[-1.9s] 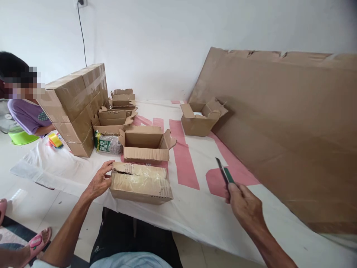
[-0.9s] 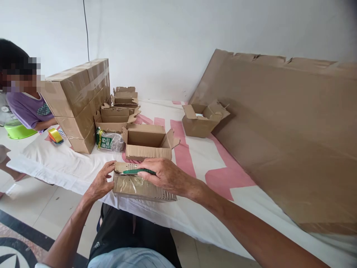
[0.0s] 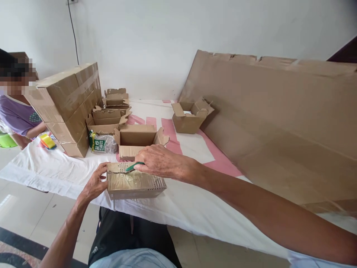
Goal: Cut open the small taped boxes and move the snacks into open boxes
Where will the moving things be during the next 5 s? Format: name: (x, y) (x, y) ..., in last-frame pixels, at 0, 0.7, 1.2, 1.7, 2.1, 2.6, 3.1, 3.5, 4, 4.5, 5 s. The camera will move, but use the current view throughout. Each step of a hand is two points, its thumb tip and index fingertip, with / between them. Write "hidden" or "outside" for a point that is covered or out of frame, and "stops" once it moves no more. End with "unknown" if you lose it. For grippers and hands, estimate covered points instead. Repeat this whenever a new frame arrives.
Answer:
green utility knife: (137, 165) (173, 163) (219, 162) (204, 195) stops
left hand: (112, 181)/(118, 170) (113, 180)/(117, 171) (116, 180)/(119, 169) (119, 179)/(120, 174) (110, 180)/(112, 178) (115, 182)/(114, 185) (112, 184)/(118, 183) (114, 186)/(117, 191) (116, 184)/(114, 193) (122, 184)/(115, 188) (120, 180)/(119, 181)
right hand: (136, 164)/(144, 171) (171, 161)/(181, 171) (216, 165)/(210, 167) (166, 179)/(160, 175) (119, 184)/(121, 188) (118, 184)/(121, 191) (118, 184)/(123, 190) (117, 185)/(123, 191) (122, 182)/(120, 188) (128, 180)/(127, 185) (130, 179)/(128, 183)

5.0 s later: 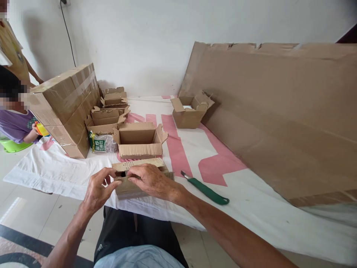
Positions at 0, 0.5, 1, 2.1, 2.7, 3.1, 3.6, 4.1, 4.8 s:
small taped cardboard box: (141, 179) (141, 180) (141, 184) (143, 182) (146, 182) (144, 184) (146, 183) stops
yellow snack box: hidden hidden (144, 175) (144, 175) (144, 174) (143, 175) (149, 158) (144, 156) (121, 141)
left hand: (119, 179)/(119, 180) (118, 179)/(118, 187) (119, 184)/(119, 176) (129, 192)/(121, 158) (129, 192)/(121, 157) (129, 194)/(120, 158) (126, 189)/(119, 157) (120, 166)/(115, 151) (114, 152)/(111, 142)
right hand: (130, 178)/(127, 182) (129, 178)/(128, 183) (141, 202)/(141, 202) (165, 169)/(158, 169) (153, 177)/(151, 173) (157, 178)/(151, 175) (159, 161)/(154, 152) (155, 154)/(147, 147) (143, 141)/(138, 132)

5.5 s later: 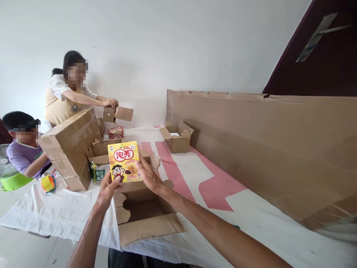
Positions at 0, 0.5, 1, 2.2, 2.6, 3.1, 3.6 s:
yellow snack box: (124, 162) (125, 160) (125, 159) (125, 157) (125, 153) (147, 162) (196, 175)
right hand: (135, 159)/(128, 150) (130, 159)/(126, 152) (129, 161)/(127, 154) (129, 159)/(127, 151) (132, 157)/(129, 143) (147, 175)/(143, 164) (183, 193)/(181, 181)

